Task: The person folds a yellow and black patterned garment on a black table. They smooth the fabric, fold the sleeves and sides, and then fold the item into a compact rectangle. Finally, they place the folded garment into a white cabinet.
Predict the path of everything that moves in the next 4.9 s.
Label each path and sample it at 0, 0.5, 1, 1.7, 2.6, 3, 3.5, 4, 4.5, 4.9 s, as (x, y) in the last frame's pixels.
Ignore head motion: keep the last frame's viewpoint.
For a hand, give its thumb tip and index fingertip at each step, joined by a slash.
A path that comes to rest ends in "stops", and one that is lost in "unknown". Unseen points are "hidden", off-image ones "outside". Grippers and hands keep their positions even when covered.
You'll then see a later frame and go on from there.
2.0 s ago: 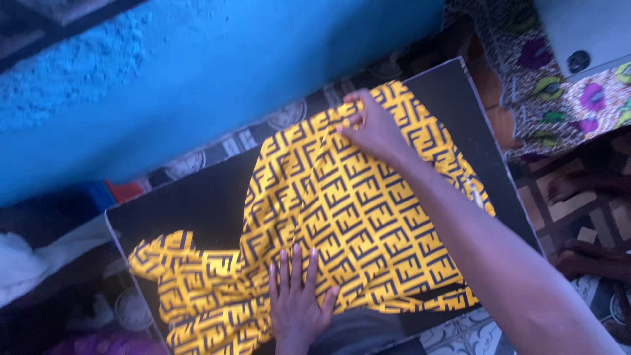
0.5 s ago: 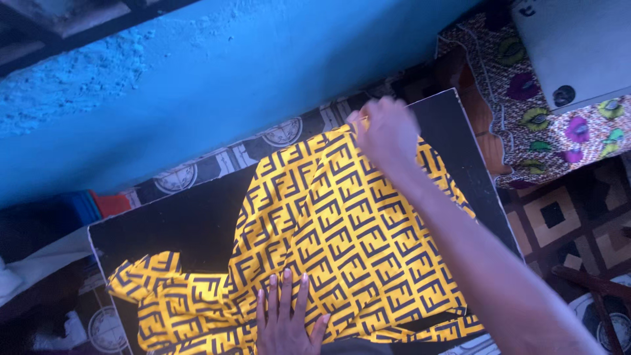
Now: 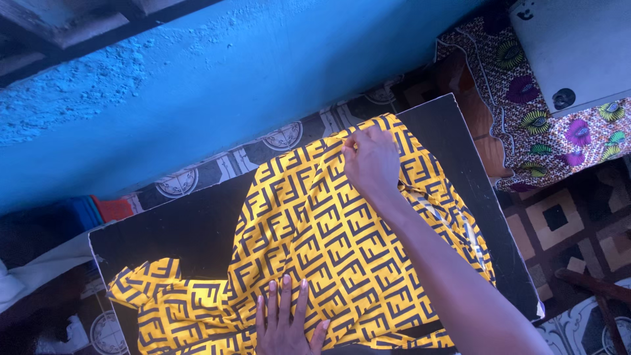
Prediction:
right hand: (344, 151)/(350, 146) (346, 155)/(353, 151) (325, 152)/(330, 138) (340, 172)/(340, 166) (320, 161)/(333, 153) (338, 148)/(349, 140) (362, 105)/(367, 102) (326, 182)/(322, 143) (304, 287)/(294, 245) (447, 184)/(462, 155)

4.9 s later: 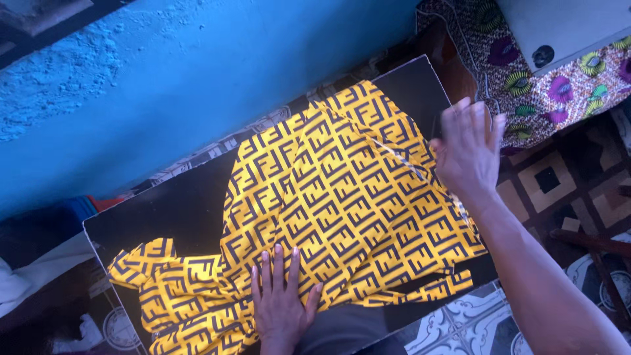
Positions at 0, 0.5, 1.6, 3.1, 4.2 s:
left hand: (319, 284)/(293, 251) (320, 280)/(295, 246) (299, 289)/(275, 254) (254, 322)/(250, 320) (274, 309)/(273, 308)
right hand: (433, 144)/(446, 112) (348, 266)/(349, 223) (328, 238)/(333, 199) (424, 222)/(443, 190) (337, 138)/(350, 118)

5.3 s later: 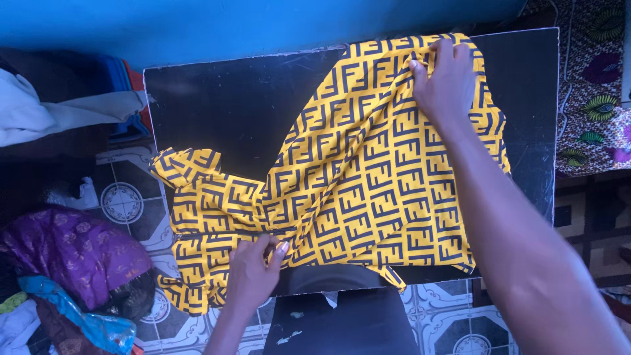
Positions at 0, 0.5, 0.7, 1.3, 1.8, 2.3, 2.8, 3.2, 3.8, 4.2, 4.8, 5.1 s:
left hand: (285, 249)/(276, 247) (335, 235)/(326, 201) (340, 240)/(325, 200) (339, 240)/(323, 199) (329, 243)/(313, 215) (339, 236)/(326, 196) (341, 234)/(324, 195) (339, 234)/(324, 194) (338, 232)/(314, 190) (333, 237)/(315, 197) (300, 229)/(313, 206) (308, 250)/(309, 224)
right hand: (413, 61)/(431, 50) (375, 227)/(385, 189) (469, 194)/(495, 164) (464, 241)/(489, 212) (313, 228)/(317, 191) (384, 134)/(384, 115) (425, 41)/outside (411, 84)/(409, 50) (462, 213)/(452, 193) (436, 275)/(433, 260) (474, 259)/(472, 244) (484, 255)/(481, 240)

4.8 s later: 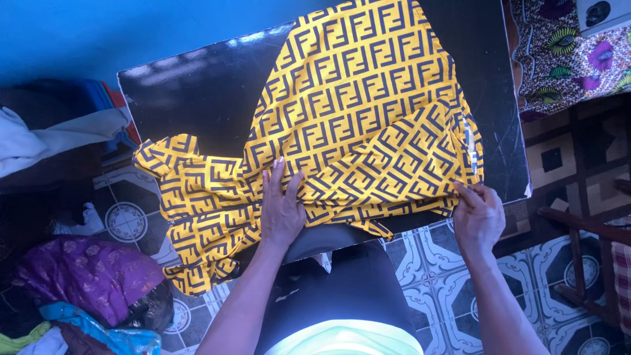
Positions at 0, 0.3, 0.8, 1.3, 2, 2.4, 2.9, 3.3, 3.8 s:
left hand: (295, 196)/(301, 171) (305, 213)/(301, 188) (289, 221)/(294, 193) (323, 215)/(320, 184) (348, 203)/(339, 170) (346, 203)/(336, 171) (361, 192)/(364, 165) (365, 190)/(362, 158) (364, 188)/(361, 157)
right hand: (462, 197)/(457, 183) (471, 191)/(466, 178) (470, 179)/(476, 173) (394, 187)/(410, 158) (445, 121)/(475, 91) (365, 180)/(373, 136) (389, 148)/(390, 115) (435, 95)/(454, 62) (439, 108)/(445, 99)

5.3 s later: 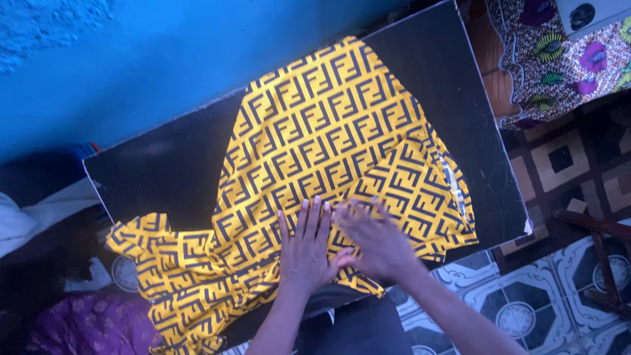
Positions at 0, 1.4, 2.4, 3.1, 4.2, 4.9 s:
yellow and black patterned dress: (296, 202) (296, 202) (297, 208) (298, 213) (310, 201) (318, 191)
left hand: (353, 251)/(324, 205) (217, 290)/(197, 265) (259, 299)/(235, 283) (235, 228)/(223, 221) (249, 187)/(243, 183) (289, 205)/(248, 185)
right hand: (337, 262)/(336, 215) (332, 228)/(336, 191) (364, 242)/(380, 206) (338, 203)/(355, 164) (351, 161)/(364, 141) (342, 8)/outside

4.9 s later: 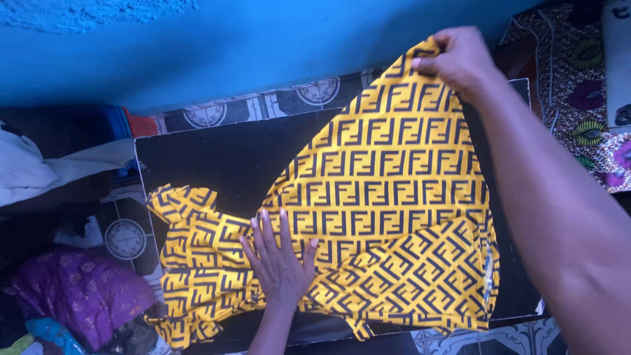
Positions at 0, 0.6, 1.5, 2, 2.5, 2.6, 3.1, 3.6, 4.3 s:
yellow and black patterned dress: (340, 227) (316, 248) (310, 267) stops
left hand: (314, 240)/(279, 212) (300, 236)/(253, 209) (248, 238)/(242, 222) (250, 238)/(243, 219) (251, 233)/(241, 216) (252, 234)/(240, 215) (253, 233)/(243, 212) (252, 233)/(243, 213) (246, 238)/(221, 213)
right hand: (412, 65)/(416, 57) (473, 295)/(463, 273) (447, 351)/(445, 339) (394, 322)/(408, 305) (443, 333)/(440, 319) (445, 347)/(443, 332) outside/(411, 353) (412, 344)/(420, 333) (383, 241)/(413, 204)

